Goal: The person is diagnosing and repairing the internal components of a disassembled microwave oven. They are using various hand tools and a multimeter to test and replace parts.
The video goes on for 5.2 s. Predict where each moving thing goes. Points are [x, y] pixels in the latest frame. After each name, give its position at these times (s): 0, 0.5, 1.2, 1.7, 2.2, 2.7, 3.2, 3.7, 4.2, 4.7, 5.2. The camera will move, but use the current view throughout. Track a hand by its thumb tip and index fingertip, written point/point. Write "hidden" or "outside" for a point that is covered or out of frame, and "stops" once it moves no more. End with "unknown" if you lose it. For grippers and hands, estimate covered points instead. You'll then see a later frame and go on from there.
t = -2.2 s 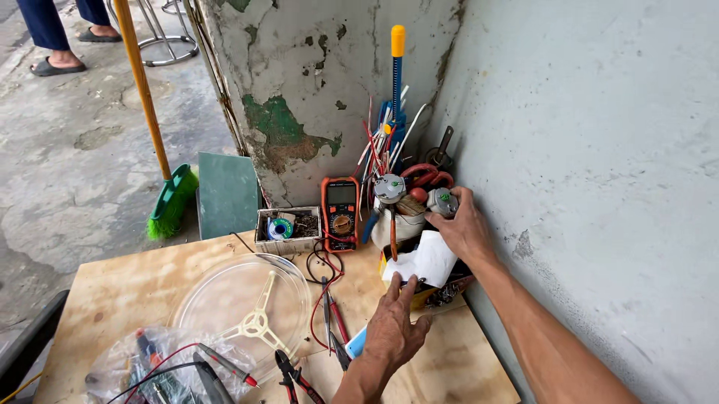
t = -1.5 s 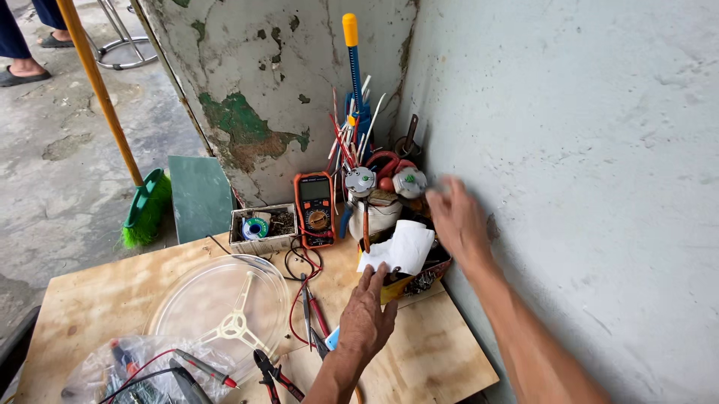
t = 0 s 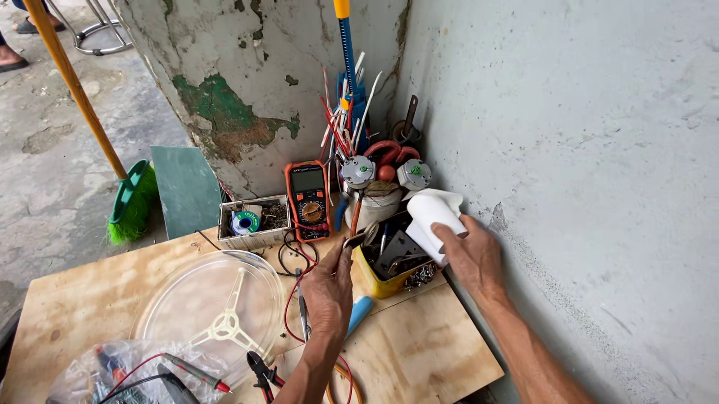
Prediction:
small folding magnifying glass: [363, 237] [378, 248] [378, 248] hidden hidden hidden hidden hidden hidden hidden hidden
left hand: [349, 251]/[344, 240] [374, 273]/[370, 252] [266, 350]/[233, 309] outside unknown
right hand: [435, 227]/[447, 224] [426, 236]/[444, 231] [336, 287]/[355, 242] outside unknown

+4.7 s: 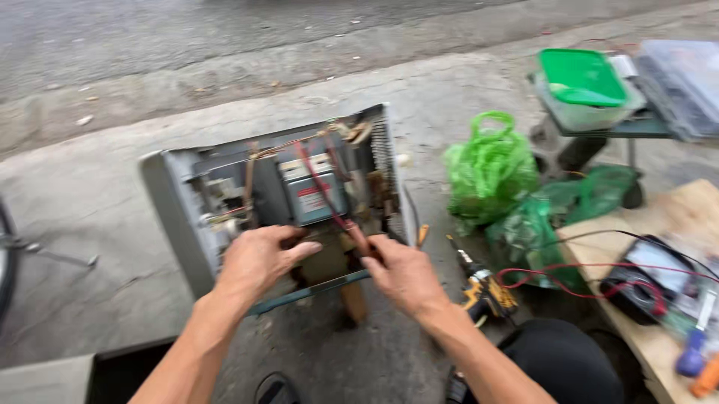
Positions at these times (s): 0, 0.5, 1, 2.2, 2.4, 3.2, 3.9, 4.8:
left hand: [310, 245]/[301, 236] [309, 245]/[306, 237] [343, 239]/[346, 222] [346, 237]/[355, 228] [344, 237]/[355, 233] [352, 224]/[359, 230] [343, 214]/[356, 227] [360, 245]/[360, 238]
right hand: [363, 263]/[362, 248] [361, 253]/[359, 237] [358, 248]/[352, 235] [363, 251]/[357, 236] [363, 252]/[356, 234] [393, 238]/[383, 219] [397, 238]/[386, 227] [395, 232]/[383, 222]

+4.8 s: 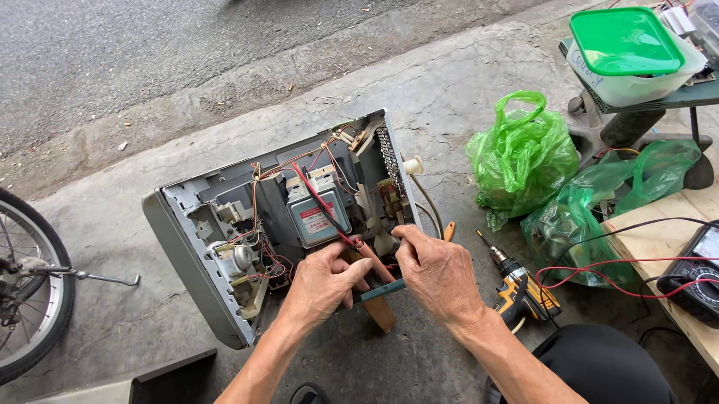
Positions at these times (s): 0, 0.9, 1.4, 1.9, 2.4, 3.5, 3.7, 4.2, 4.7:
left hand: [370, 264]/[372, 255] [369, 256]/[369, 256] [368, 256]/[370, 254] [368, 256]/[369, 253] [371, 258]/[365, 244] [368, 253]/[366, 248] [367, 253]/[367, 249] [369, 257]/[366, 261] [362, 252]/[362, 248]
right hand: [409, 245]/[396, 234] [385, 235]/[372, 192] [397, 238]/[389, 221] [398, 248]/[390, 225] [400, 240]/[382, 218] [402, 254]/[398, 213] [402, 250]/[402, 228] [397, 247]/[387, 215] [384, 249]/[396, 261]

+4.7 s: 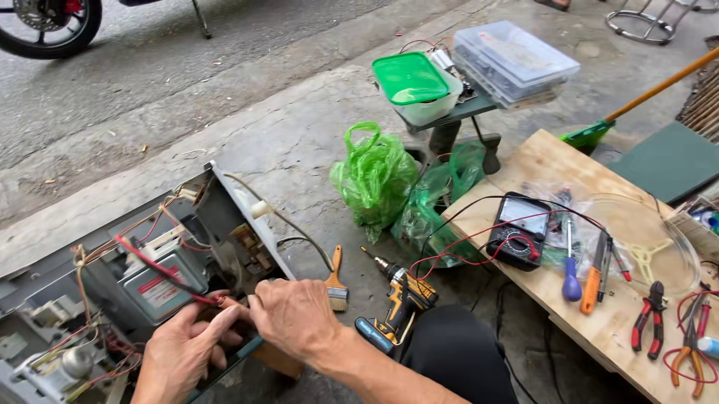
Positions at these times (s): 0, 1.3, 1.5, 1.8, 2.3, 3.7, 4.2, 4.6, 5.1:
left hand: [233, 307]/[235, 303] [230, 314]/[231, 303] [226, 314]/[229, 305] [222, 316]/[230, 307] [217, 317]/[226, 306] [202, 324]/[222, 323] [192, 329]/[208, 314] [208, 358]/[220, 350] [231, 367]/[246, 333]
right hand: [253, 297]/[270, 305] [295, 272]/[282, 278] [306, 263]/[293, 258] [309, 264]/[298, 256] [281, 290]/[270, 286] [243, 313]/[233, 303] [268, 296]/[257, 295] [283, 310]/[275, 317] [287, 308]/[279, 310]

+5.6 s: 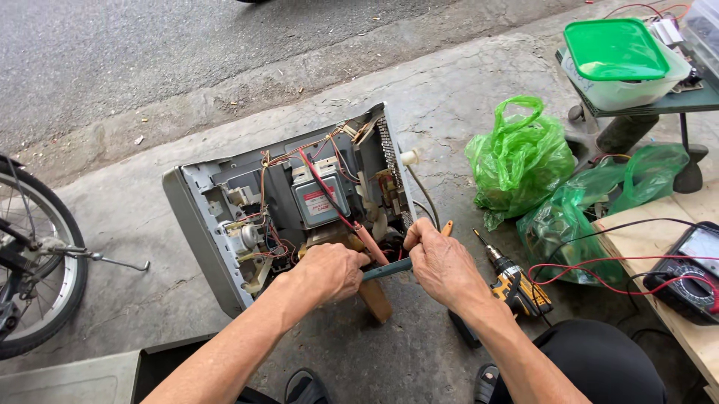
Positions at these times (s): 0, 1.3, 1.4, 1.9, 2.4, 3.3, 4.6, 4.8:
left hand: [358, 273]/[357, 272] [349, 272]/[367, 261] [349, 273]/[367, 261] [348, 274]/[367, 261] [348, 274]/[367, 261] [348, 275]/[367, 261] [356, 240]/[366, 231] [346, 212]/[353, 197]
right hand: [421, 248]/[408, 250] [410, 240]/[390, 203] [404, 244]/[381, 202] [415, 235]/[404, 232] [415, 237]/[405, 232] [406, 240]/[390, 215] [379, 246]/[389, 247] [393, 241]/[405, 241]

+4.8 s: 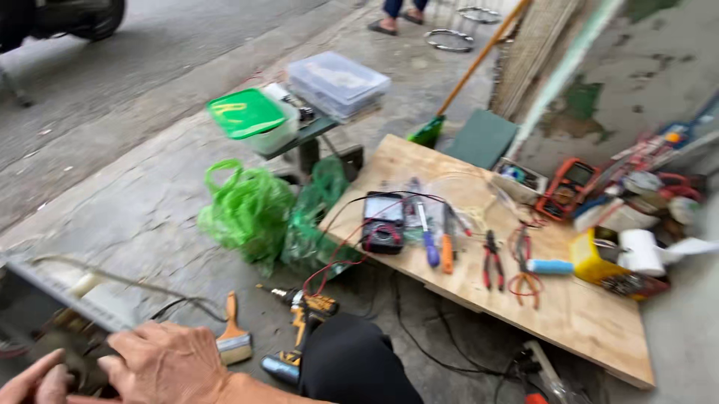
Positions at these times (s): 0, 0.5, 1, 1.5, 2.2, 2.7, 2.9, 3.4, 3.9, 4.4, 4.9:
white toilet paper roll: [640, 251] [640, 251] [640, 251] [640, 251] [640, 251] [640, 251] [641, 288] [669, 279] outside outside [708, 300]
yellow box of spare parts: [616, 265] [616, 265] [616, 265] [616, 265] [618, 267] [609, 299] stops
small folding magnifying glass: [607, 244] [607, 244] [607, 244] [607, 244] [607, 244] [607, 244] [595, 271] [598, 267] [596, 263] [607, 265] [619, 272]
left hand: [67, 368]/[70, 345] [289, 231]/[278, 207] [518, 231]/[505, 221] [567, 228]/[567, 222] [601, 250]/[613, 251] [603, 282]/[580, 255] [600, 280]/[599, 265] [600, 263]/[599, 263] [598, 253]/[597, 250] [604, 255]/[609, 255] [614, 253]/[613, 257]
right hand: [102, 367]/[126, 354] [331, 262]/[353, 214] [578, 244]/[596, 225] [608, 264]/[615, 256] [593, 268]/[608, 274] [598, 304]/[609, 304] [650, 287]/[667, 297] [671, 271]/[709, 273] outside outside [707, 282]/outside

